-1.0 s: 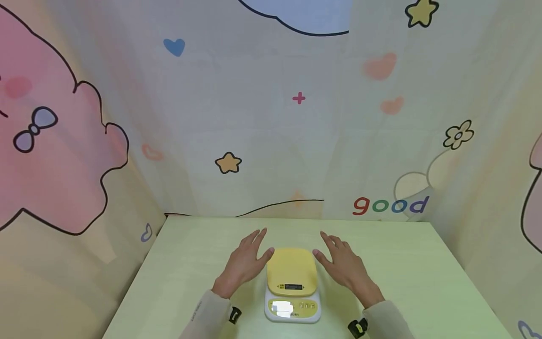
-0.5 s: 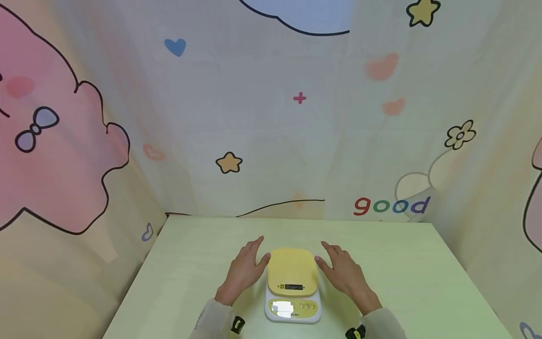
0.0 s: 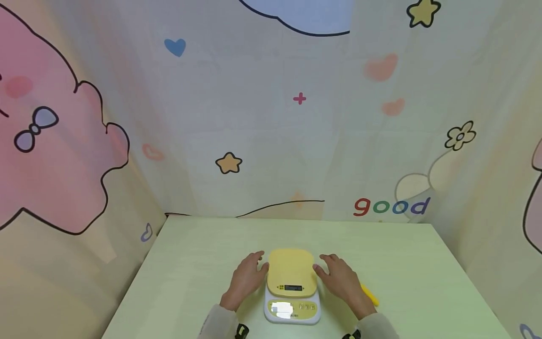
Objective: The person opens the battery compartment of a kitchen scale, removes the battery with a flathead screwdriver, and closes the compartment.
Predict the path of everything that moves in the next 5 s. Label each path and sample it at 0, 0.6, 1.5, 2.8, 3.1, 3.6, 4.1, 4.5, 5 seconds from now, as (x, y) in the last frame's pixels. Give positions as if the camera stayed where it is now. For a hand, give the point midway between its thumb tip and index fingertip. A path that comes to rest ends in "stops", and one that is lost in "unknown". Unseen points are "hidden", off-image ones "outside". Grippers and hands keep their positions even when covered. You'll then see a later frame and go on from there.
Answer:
yellow and white kitchen scale: (293, 285) (293, 285) (293, 285) (293, 279) (293, 275) (294, 267) (296, 257) (297, 248) (297, 243)
left hand: (269, 252) (271, 262) (272, 263) (275, 256) (274, 252) (274, 245) (275, 239) stops
right hand: (317, 255) (314, 264) (314, 266) (316, 259) (317, 255) (318, 249) (319, 241) (320, 237) (319, 237)

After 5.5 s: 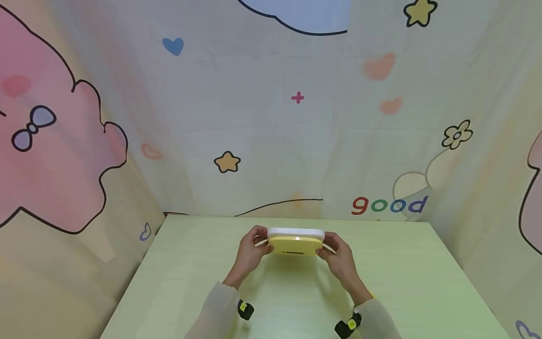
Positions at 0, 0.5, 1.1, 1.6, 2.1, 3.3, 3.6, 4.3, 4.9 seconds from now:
yellow and white kitchen scale: (296, 241) (295, 245) (295, 250) (296, 250) (296, 253) (296, 265) stops
left hand: (274, 237) (274, 240) (274, 243) (275, 242) (275, 244) (275, 256) (275, 259) (274, 256) (271, 241)
right hand: (318, 239) (317, 242) (316, 245) (316, 246) (320, 248) (320, 258) (320, 260) (321, 260) (323, 270)

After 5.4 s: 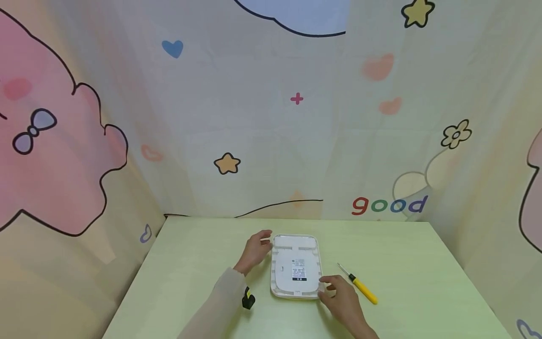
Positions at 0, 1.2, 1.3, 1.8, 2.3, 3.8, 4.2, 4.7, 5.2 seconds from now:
left hand: (275, 233) (278, 235) (278, 235) (277, 237) (273, 239) (264, 250) (263, 256) (261, 260) (262, 265)
right hand: (319, 279) (317, 286) (317, 287) (319, 286) (324, 282) (327, 262) (326, 257) (324, 253) (323, 248)

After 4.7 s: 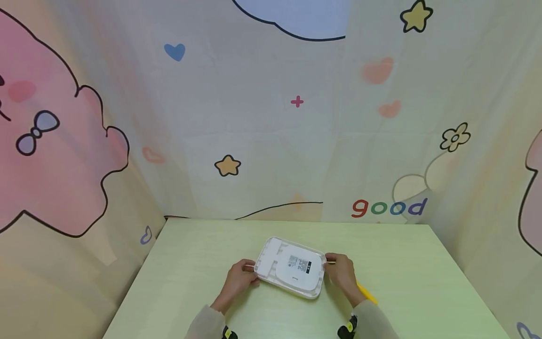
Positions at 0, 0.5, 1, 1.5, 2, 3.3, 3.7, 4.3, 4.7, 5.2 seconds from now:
right hand: (324, 255) (323, 250) (321, 247) (322, 246) (320, 248) (299, 265) (298, 267) (302, 271) stops

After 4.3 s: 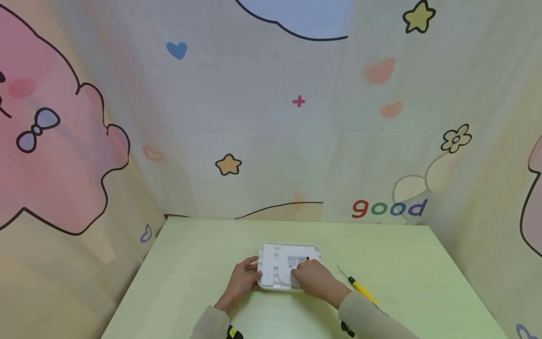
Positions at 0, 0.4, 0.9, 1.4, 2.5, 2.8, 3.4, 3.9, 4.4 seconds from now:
small white battery cover: hidden hidden hidden hidden (297, 272) (297, 271) (296, 270) (296, 266) (303, 259)
right hand: (302, 270) (302, 271) (302, 272) (302, 273) (298, 269) (301, 271) (301, 269) (301, 263) (308, 258)

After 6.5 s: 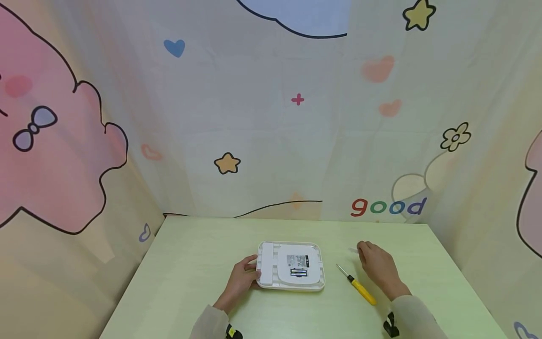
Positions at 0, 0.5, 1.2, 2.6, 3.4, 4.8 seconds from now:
small white battery cover: (355, 250) (358, 259) (358, 260) (361, 259) (361, 259) hidden
yellow-handled flathead screwdriver: (357, 284) (357, 284) (357, 284) (357, 284) (353, 278) (353, 266)
right hand: (355, 246) (359, 252) (357, 257) (351, 269) (350, 275) (344, 260)

